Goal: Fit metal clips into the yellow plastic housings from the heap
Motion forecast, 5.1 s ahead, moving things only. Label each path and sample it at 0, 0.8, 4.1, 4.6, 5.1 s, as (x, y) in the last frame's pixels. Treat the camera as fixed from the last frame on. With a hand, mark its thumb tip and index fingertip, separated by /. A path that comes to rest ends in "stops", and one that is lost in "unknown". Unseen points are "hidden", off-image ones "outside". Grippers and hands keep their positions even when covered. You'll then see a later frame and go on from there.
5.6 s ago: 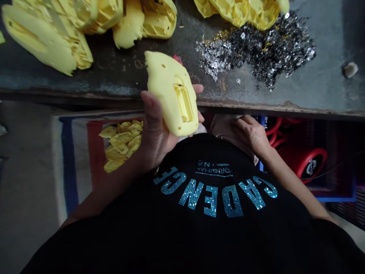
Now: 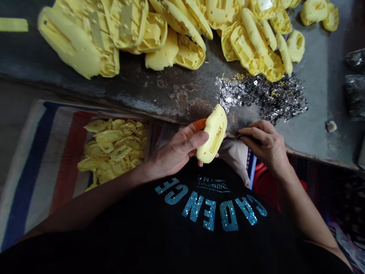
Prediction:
yellow plastic housing: (212, 135) (218, 146) hidden hidden hidden
left hand: (211, 133)/(218, 124) (214, 131)/(236, 138) unknown
right hand: (242, 135)/(237, 134) (238, 142)/(239, 142) unknown

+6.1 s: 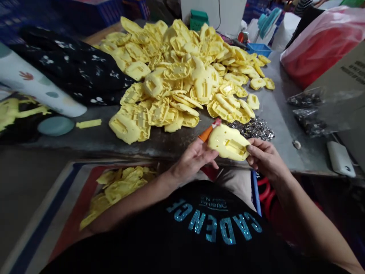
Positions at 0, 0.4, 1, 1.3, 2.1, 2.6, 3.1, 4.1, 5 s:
yellow plastic housing: (229, 143) (228, 162) (219, 186) (211, 167) (219, 162) (223, 165) (226, 174) (226, 178) (230, 185)
small metal clip: hidden hidden hidden hidden (262, 151) (262, 155) (240, 159) (237, 164) hidden
left hand: (219, 149)/(222, 127) (217, 159)/(217, 145) (219, 171)/(233, 172) (207, 149)/(226, 159) (212, 148)/(229, 153) (218, 149)/(236, 158) (222, 157)/(241, 164) (218, 158)/(234, 160) (232, 185)/(238, 170)
right hand: (246, 145)/(244, 149) (249, 169)/(243, 165) (247, 176)/(243, 171) (250, 156)/(248, 156) (264, 151)/(265, 152) (265, 157)/(264, 157) (242, 163)/(239, 163) (244, 171)/(233, 165) (238, 179)/(240, 169)

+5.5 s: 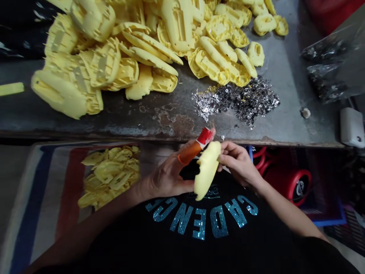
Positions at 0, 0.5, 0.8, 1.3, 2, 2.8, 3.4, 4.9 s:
yellow plastic housing: (207, 170) (179, 142) (191, 147) (197, 143) (209, 155) (212, 153) (216, 155) (214, 156)
right hand: (216, 158)/(216, 155) (226, 137)/(223, 136) (225, 142)/(225, 146) (232, 143)/(232, 148) (220, 146)/(222, 149) (221, 144)/(224, 148) (226, 146)/(226, 151) (218, 151)/(214, 132)

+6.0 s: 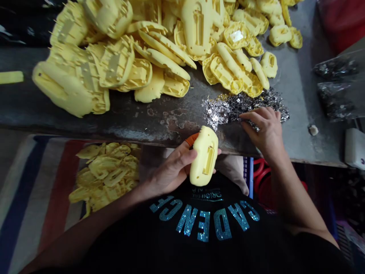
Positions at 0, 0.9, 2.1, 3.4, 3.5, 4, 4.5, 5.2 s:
yellow plastic housing: (204, 156) (199, 156) (212, 166) (214, 178) (213, 180) (212, 175) (212, 172) (218, 176)
small metal clip: hidden hidden (222, 155) (224, 171) (223, 171) (226, 166) (227, 160) (226, 167)
left hand: (201, 150)/(210, 138) (192, 146)/(207, 137) (205, 152)/(226, 146) (208, 173)/(221, 155) (206, 173)/(223, 157) (204, 169)/(222, 154) (198, 159)/(223, 147) (212, 176)/(218, 151)
right hand: (240, 122)/(236, 121) (235, 128)/(233, 131) (227, 157)/(222, 159) (223, 175)/(226, 174) (222, 177)/(227, 175) (226, 168)/(232, 170) (231, 160)/(224, 162) (228, 168)/(228, 169)

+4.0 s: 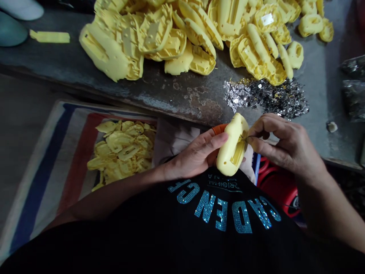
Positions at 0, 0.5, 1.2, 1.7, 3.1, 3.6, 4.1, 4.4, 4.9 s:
yellow plastic housing: (233, 145) (231, 144) (236, 149) (237, 147) (213, 133) (140, 133) hidden hidden hidden
yellow plastic housing: (201, 40) (201, 40) (201, 40) (201, 40) (201, 40) (201, 40) (237, 40) (250, 129) (239, 160)
left hand: (231, 132)/(242, 130) (224, 125)/(241, 126) (234, 144)/(237, 129) (233, 141)/(237, 129) (212, 141)/(217, 127) (135, 135)/(136, 124) (159, 123)/(172, 119) (237, 109)/(245, 99) (241, 145)/(239, 144)
right hand: (246, 140)/(251, 143) (250, 136)/(245, 134) (247, 143)/(246, 144) (249, 142)/(251, 143) (221, 127)/(226, 106) (204, 73)/(206, 57) (240, 57)/(233, 51) (253, 142)/(248, 136) (255, 154)/(251, 145)

